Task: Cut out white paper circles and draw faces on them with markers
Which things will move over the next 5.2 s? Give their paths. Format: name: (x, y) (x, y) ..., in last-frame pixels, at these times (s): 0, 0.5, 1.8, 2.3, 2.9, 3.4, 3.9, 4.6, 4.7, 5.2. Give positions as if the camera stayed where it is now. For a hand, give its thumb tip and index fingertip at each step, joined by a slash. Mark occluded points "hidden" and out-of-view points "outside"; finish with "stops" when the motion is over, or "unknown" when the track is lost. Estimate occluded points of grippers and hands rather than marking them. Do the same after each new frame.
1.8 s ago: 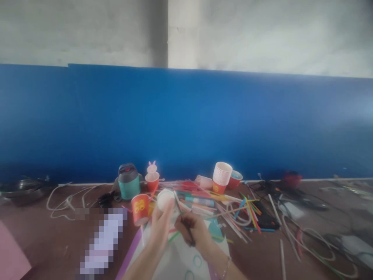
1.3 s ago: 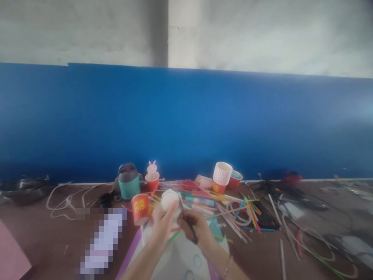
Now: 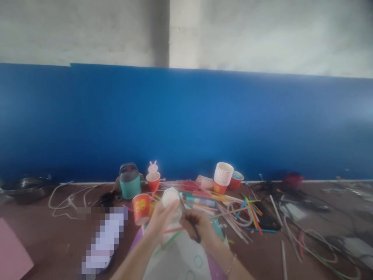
right hand: (179, 218)/(183, 225) (177, 221)/(182, 225) (176, 222)/(181, 225) (179, 218)/(182, 225) (176, 222)/(181, 225) (177, 222)/(180, 226) (176, 226)/(181, 227) (177, 222)/(180, 225) (177, 223)/(179, 224) (179, 219)/(180, 224)

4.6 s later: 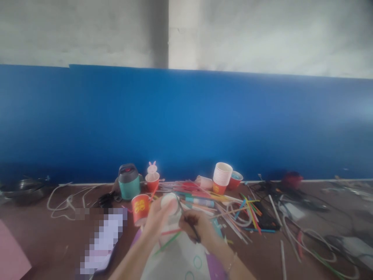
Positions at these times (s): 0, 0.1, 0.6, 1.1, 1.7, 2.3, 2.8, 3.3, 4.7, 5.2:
white paper circle: (169, 203) (170, 204) (171, 205) (171, 205) (170, 206) (169, 207) (169, 206) (170, 207) (168, 211) (167, 213)
left hand: (176, 200)/(176, 200) (178, 201)/(177, 202) (178, 202)/(178, 201) (178, 203)/(177, 200) (178, 205)/(177, 200) (178, 206)/(177, 202) (177, 202)/(177, 200) (178, 204)/(177, 202) (177, 210)/(175, 209) (176, 212)/(174, 213)
right hand: (176, 223)/(179, 225) (176, 224)/(179, 225) (178, 219)/(179, 224) (176, 222)/(181, 226) (177, 224)/(181, 228) (179, 226)/(181, 228) (178, 224)/(181, 227) (179, 225)/(182, 227) (178, 230)/(182, 231) (180, 232)/(182, 233)

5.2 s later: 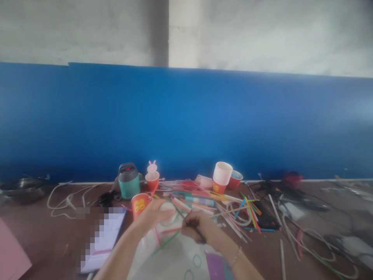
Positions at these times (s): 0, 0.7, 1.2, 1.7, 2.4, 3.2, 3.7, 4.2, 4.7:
black-handled scissors: (190, 222) (190, 224) (194, 211) (191, 212) (191, 219) (191, 218) (191, 219) (200, 207) (202, 214)
white paper circle: (167, 212) (168, 215) (181, 212) (178, 210) (174, 208) (173, 208) (174, 208) (184, 208) (193, 220)
left hand: (175, 211)/(174, 212) (175, 215)/(175, 212) (181, 206)/(181, 208) unknown
right hand: (180, 231)/(182, 231) (183, 232)/(184, 235) (181, 215)/(186, 208) (179, 217)/(185, 218) (182, 223)/(182, 223) (182, 225)/(182, 225) (180, 221)/(185, 225) (190, 207)/(191, 204) (204, 218)/(198, 214)

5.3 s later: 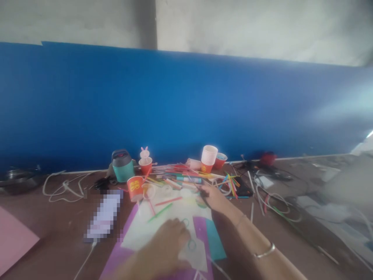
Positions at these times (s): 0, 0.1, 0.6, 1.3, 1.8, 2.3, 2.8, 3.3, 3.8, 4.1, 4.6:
black-handled scissors: (202, 191) (206, 204) (216, 220) (201, 220) (197, 219) (198, 219) (199, 220) (199, 220) (200, 219) (200, 220) (204, 221)
left hand: (190, 265)/(189, 239) (195, 278)/(191, 255) (187, 253)/(190, 262) (184, 244)/(191, 244) (180, 244)/(192, 242) (179, 245)/(192, 242) (180, 242)/(192, 241) stops
right hand: (199, 199)/(197, 196) (203, 214)/(202, 212) (218, 234)/(217, 233) (196, 228)/(205, 240) (194, 220)/(198, 236) (194, 221)/(198, 236) (196, 221)/(202, 241) (197, 221)/(205, 239) (197, 220)/(205, 234) (197, 221)/(206, 238) (207, 230)/(214, 233)

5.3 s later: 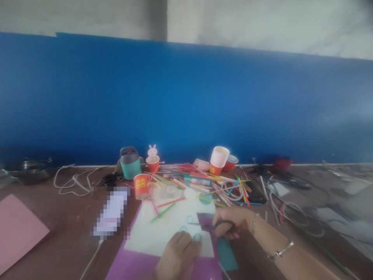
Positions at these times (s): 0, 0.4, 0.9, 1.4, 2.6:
black-handled scissors: (214, 226) (211, 227) (206, 226) (225, 223) (210, 212)
left hand: (193, 247)/(202, 249) (195, 248)/(202, 251) (194, 248)/(202, 251) (186, 249)/(196, 253) (195, 248)/(199, 251)
right hand: (216, 237)/(222, 240) (212, 240)/(220, 238) (206, 241)/(214, 238) (227, 238)/(241, 240) (211, 222)/(214, 223)

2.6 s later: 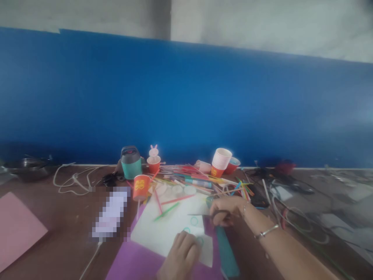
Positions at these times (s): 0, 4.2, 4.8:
black-handled scissors: (212, 215) (221, 227) (212, 212)
left hand: (196, 253)/(200, 256) (172, 249)/(183, 247) (169, 255)/(184, 247)
right hand: (213, 226)/(216, 227) (220, 244)/(217, 245) (209, 221)/(213, 228)

